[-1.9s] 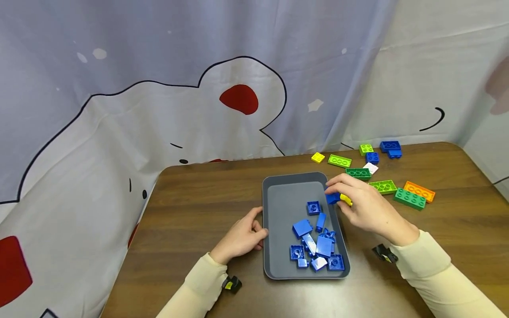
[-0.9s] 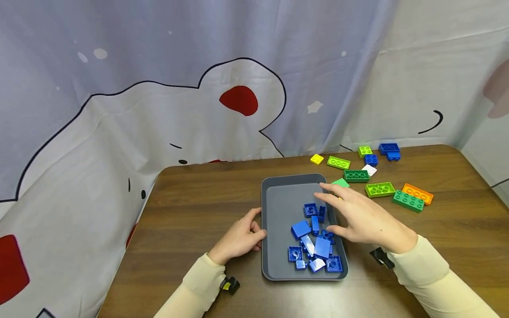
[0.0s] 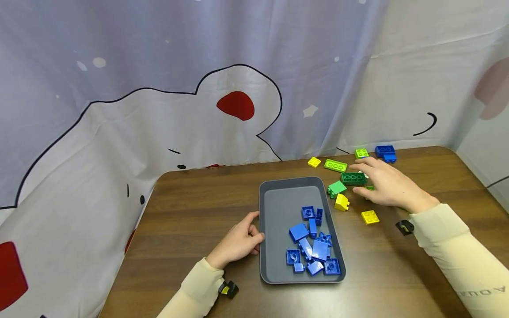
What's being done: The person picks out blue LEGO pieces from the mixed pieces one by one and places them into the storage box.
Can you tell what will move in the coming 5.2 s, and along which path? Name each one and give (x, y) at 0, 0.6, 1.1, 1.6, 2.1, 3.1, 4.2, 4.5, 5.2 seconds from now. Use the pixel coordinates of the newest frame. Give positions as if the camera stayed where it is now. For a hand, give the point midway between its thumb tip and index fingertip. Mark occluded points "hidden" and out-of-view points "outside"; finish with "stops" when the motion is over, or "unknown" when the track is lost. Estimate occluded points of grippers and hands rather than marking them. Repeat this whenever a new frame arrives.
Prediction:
small blue brick: (391, 158) (388, 158) (386, 158) (393, 167) (389, 176) (337, 209) (287, 267) stops
right hand: (347, 179) (365, 162) (376, 159) (384, 169) (379, 178) (325, 211) (279, 283) (277, 279) (320, 227)

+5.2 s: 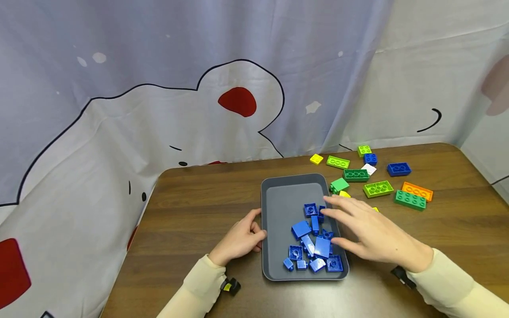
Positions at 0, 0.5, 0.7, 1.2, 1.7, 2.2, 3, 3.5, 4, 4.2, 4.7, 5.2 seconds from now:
blue 2x3 brick: (398, 169) (398, 169) (398, 169) (398, 169) (396, 170) (394, 164) (330, 205) (303, 233) (289, 260) (286, 267) (280, 258) (280, 258)
right hand: (323, 224) (371, 180) (378, 170) (384, 167) (385, 171) (381, 165) (318, 204) (292, 233) (277, 260) (275, 266) (270, 269) (279, 255)

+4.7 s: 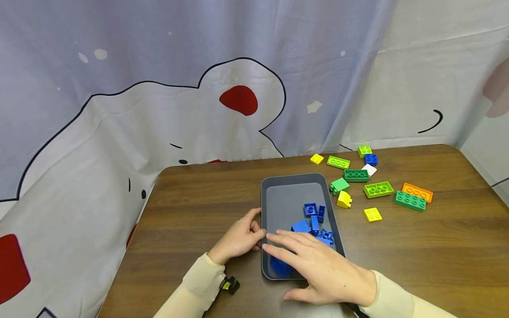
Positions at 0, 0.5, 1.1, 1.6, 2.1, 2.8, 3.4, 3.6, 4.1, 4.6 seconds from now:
blue 2x2 brick: (371, 159) (371, 159) (371, 159) (371, 159) (371, 159) (372, 158) (379, 151) (371, 157) (327, 185) (304, 207)
right hand: (270, 268) (279, 254) (316, 211) (339, 176) (354, 157) (367, 160) (371, 151) (361, 156) (320, 184) (297, 206)

